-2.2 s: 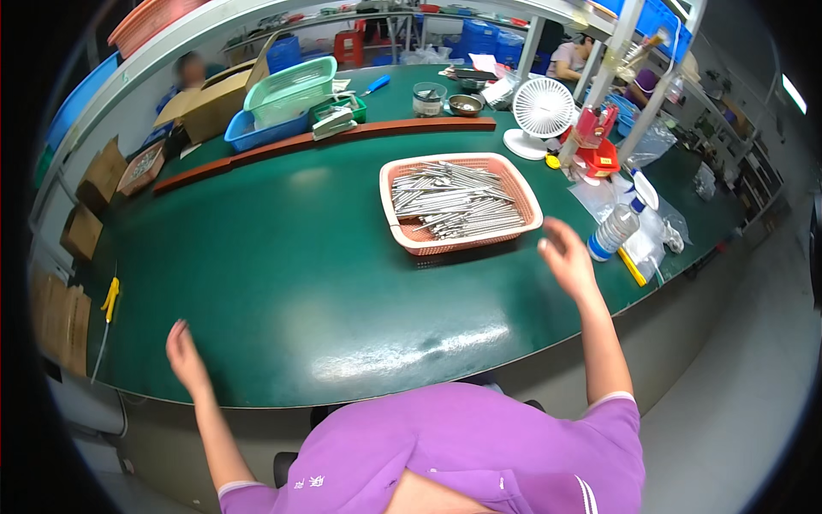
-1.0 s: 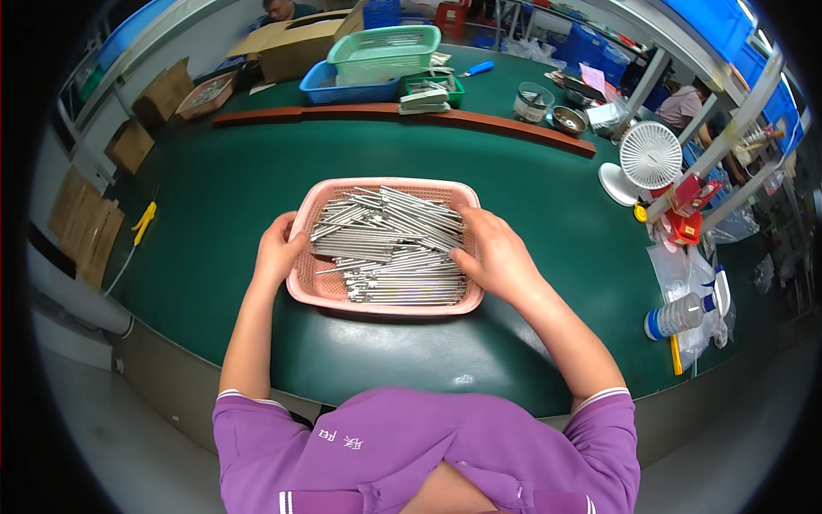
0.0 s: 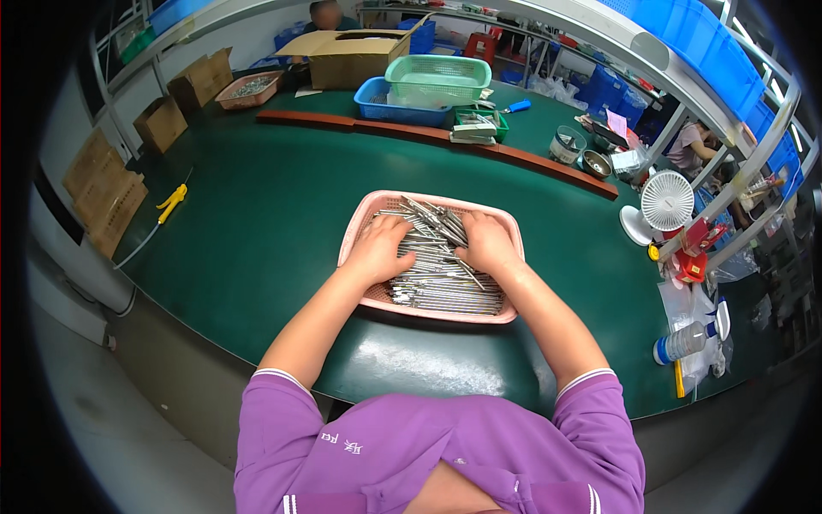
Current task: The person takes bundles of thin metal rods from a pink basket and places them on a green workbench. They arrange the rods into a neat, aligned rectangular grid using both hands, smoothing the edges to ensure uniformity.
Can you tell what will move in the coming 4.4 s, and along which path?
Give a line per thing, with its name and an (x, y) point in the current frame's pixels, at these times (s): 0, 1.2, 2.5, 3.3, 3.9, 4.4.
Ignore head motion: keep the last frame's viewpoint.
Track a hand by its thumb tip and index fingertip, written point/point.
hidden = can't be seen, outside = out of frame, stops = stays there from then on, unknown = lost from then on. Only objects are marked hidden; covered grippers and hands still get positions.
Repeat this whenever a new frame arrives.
bundle of thin metal rods: (443, 226) (557, 217) (569, 272) (576, 267) (562, 254) (535, 235)
left hand: (410, 256)/(408, 224) (402, 239)/(402, 230) (388, 239)/(391, 233) (386, 239)/(391, 225) (399, 246)/(397, 216) (412, 266)/(404, 221)
right hand: (460, 253)/(465, 226) (561, 193)/(554, 202) (553, 261)/(554, 255) (571, 249)/(569, 243) (545, 246)/(550, 242) (515, 237)/(518, 221)

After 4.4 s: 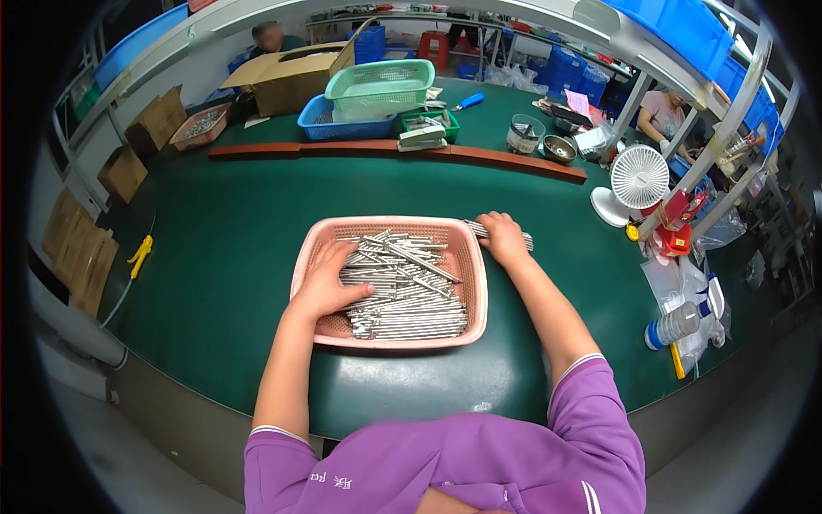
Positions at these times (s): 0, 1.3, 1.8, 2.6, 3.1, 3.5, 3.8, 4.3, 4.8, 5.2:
bundle of thin metal rods: (498, 235) (483, 191) stops
bundle of thin metal rods: hidden hidden (361, 267) (347, 256) (348, 275) (344, 227) (333, 214) (383, 175) (558, 238) (564, 245)
left hand: (370, 291)/(356, 245) (369, 274)/(353, 236) (338, 243)/(326, 214) (318, 230)/(314, 213) (279, 239)/(271, 214) (285, 237)/(292, 220) (316, 211)/(339, 198) (424, 189)/(381, 153) (581, 257)/(562, 230) (581, 267)/(564, 240)
right hand: (478, 241)/(479, 223) (399, 286)/(387, 235) (374, 295)/(370, 259) (362, 288)/(357, 265) (361, 284)/(359, 275) (357, 250)/(361, 225) (332, 233)/(348, 210) (371, 186)/(383, 165) (550, 246)/(559, 237) (547, 249)/(551, 248)

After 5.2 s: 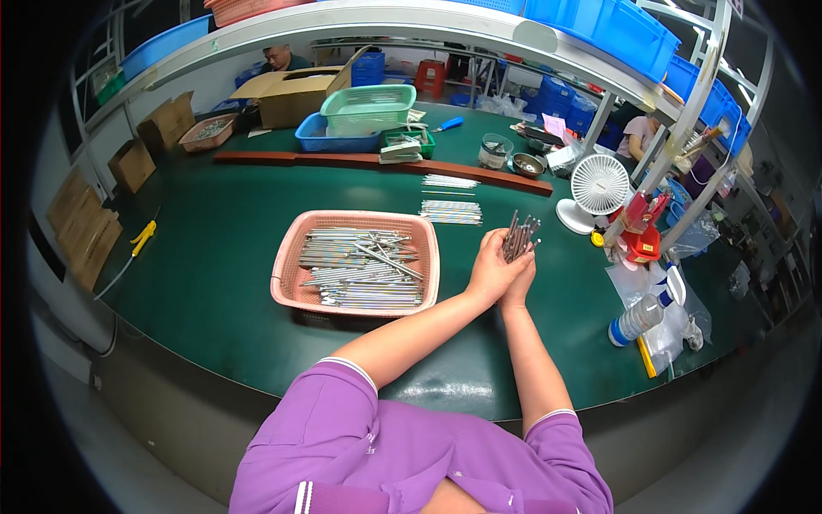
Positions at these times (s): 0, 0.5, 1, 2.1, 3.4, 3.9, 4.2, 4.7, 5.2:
bundle of thin metal rods: (518, 242) (512, 260) (525, 265) (480, 249) (447, 230) (447, 230) hidden hidden hidden
left hand: (530, 257)/(515, 235) (527, 270)/(505, 241) (541, 275)/(516, 229) (390, 291)/(389, 259) (342, 288)/(330, 261) (326, 267)/(335, 229) (327, 271)/(338, 233) (329, 265)/(338, 238) (329, 262)/(336, 242)
right hand: (503, 246)/(508, 246) (508, 262)/(497, 253) (510, 266)/(508, 258) (476, 264)/(485, 249) (415, 196)/(419, 176) (395, 267)/(393, 247) (394, 263)/(395, 246) (393, 266)/(393, 254) (402, 236)/(409, 230)

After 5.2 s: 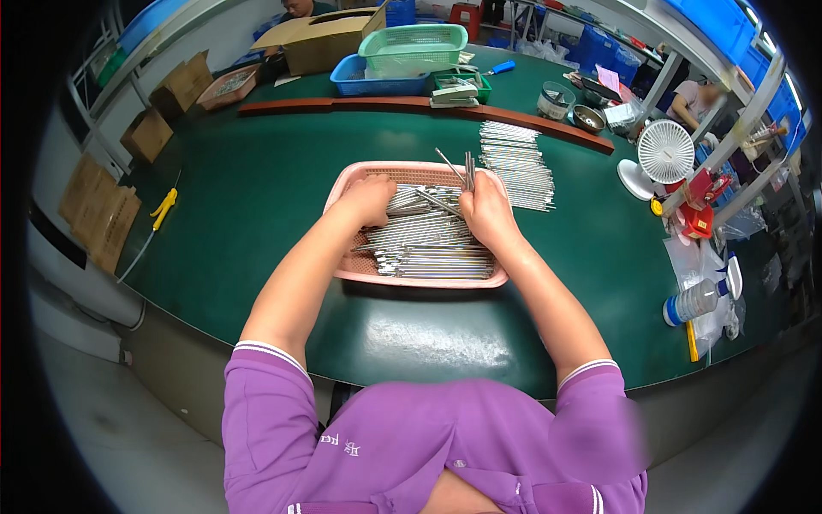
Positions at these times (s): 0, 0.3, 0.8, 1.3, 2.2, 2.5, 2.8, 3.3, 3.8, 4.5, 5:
pink plastic basket of rods: (417, 225) (417, 225) (417, 225) (417, 225) (417, 225) (417, 225) (417, 225) (417, 225) (417, 225) (417, 225) (410, 206)
bundle of thin metal rods: (401, 202) (399, 202) (389, 192) (362, 162) (562, 270) (555, 270) (571, 279) (563, 284) (562, 293) (571, 296) (571, 298)
left hand: (380, 220)/(387, 197) (375, 218)/(383, 201) (373, 208)/(375, 194) (382, 176)/(374, 176) (570, 294)/(566, 275) (564, 298)/(559, 274) (572, 302)/(568, 272) (561, 307)/(568, 282) (553, 323)/(557, 303) (449, 312)/(462, 265) (395, 260)/(392, 251)
right hand: (468, 192)/(475, 186) (472, 188)/(474, 182) (474, 181)/(472, 174) (469, 172)/(466, 175) (584, 267)/(572, 247) (572, 280)/(554, 259) (578, 303)/(576, 249) (542, 297)/(563, 246) (542, 315)/(550, 298) (549, 296)/(563, 283) (546, 302)/(560, 288)

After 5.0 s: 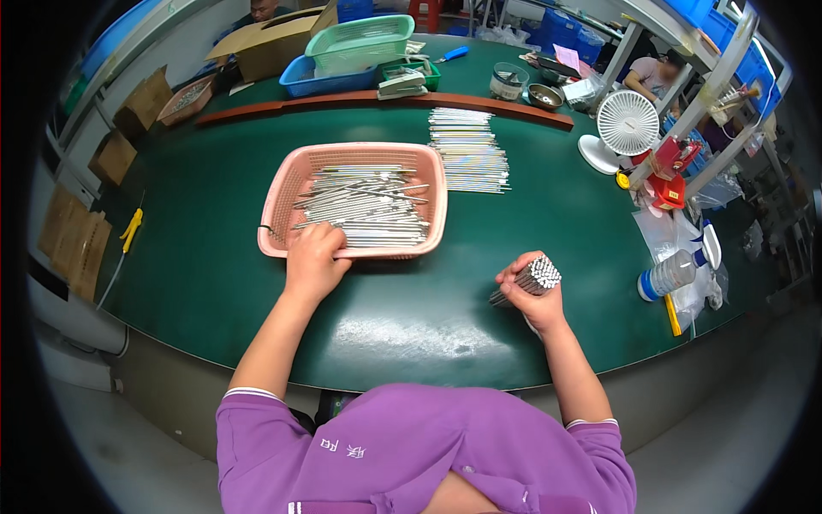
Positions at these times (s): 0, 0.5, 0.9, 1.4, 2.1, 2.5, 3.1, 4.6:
pink plastic basket of rods: (353, 200) (312, 145) stops
bundle of thin metal rods: (528, 281) (511, 271) (481, 212) (475, 213) (474, 215) (472, 218) (476, 221) (481, 230)
left hand: (344, 257)/(339, 249) (314, 182)/(304, 174) (312, 175)/(302, 167) (315, 181)/(312, 167) (152, 417)/(151, 429) (474, 375)/(491, 335) (438, 257)/(434, 198) (472, 260)/(468, 208)
right hand: (501, 287)/(515, 271) (480, 285)/(488, 271) (467, 226)/(462, 201) (449, 237)/(454, 191) (445, 240)/(450, 195) (441, 238)/(447, 194) (446, 246)/(451, 199) (580, 360)/(588, 333)

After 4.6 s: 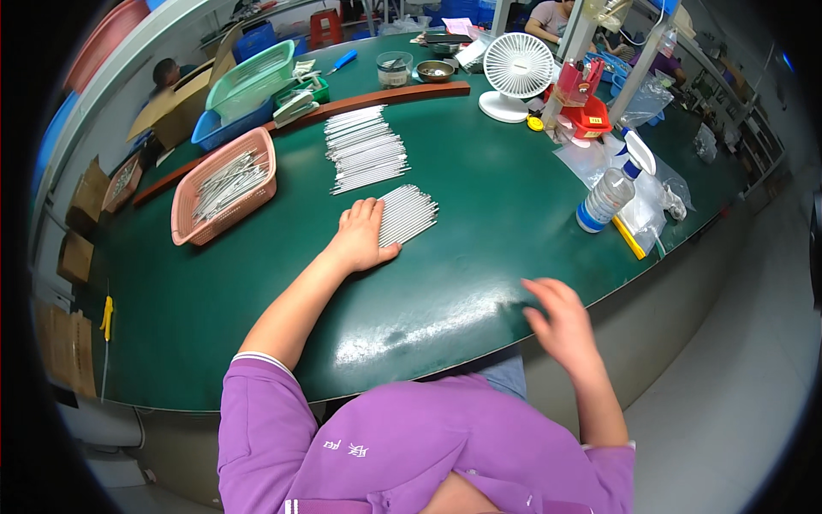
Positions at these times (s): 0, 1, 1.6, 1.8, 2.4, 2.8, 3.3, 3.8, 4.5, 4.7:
bundle of thin metal rods: (396, 216) (328, 309) (334, 313) (325, 318) (299, 319) (314, 319) (349, 304) (340, 307) (309, 317) (295, 318)
left hand: (395, 247)/(379, 200) (371, 358)/(324, 303) (325, 393)/(292, 334) (310, 393)/(278, 339) (282, 386)/(244, 339) (334, 386)/(303, 325) (371, 367)/(354, 306) (311, 377)/(275, 327) (287, 380)/(248, 342) (265, 369)/(240, 342)
right hand: (531, 314)/(528, 284) (352, 329)/(332, 292) (391, 346)/(357, 308) (361, 366)/(323, 330) (282, 367)/(253, 331) (335, 352)/(302, 316) (425, 312)/(396, 278) (395, 358)/(361, 312) (335, 383)/(297, 330) (302, 373)/(274, 327)

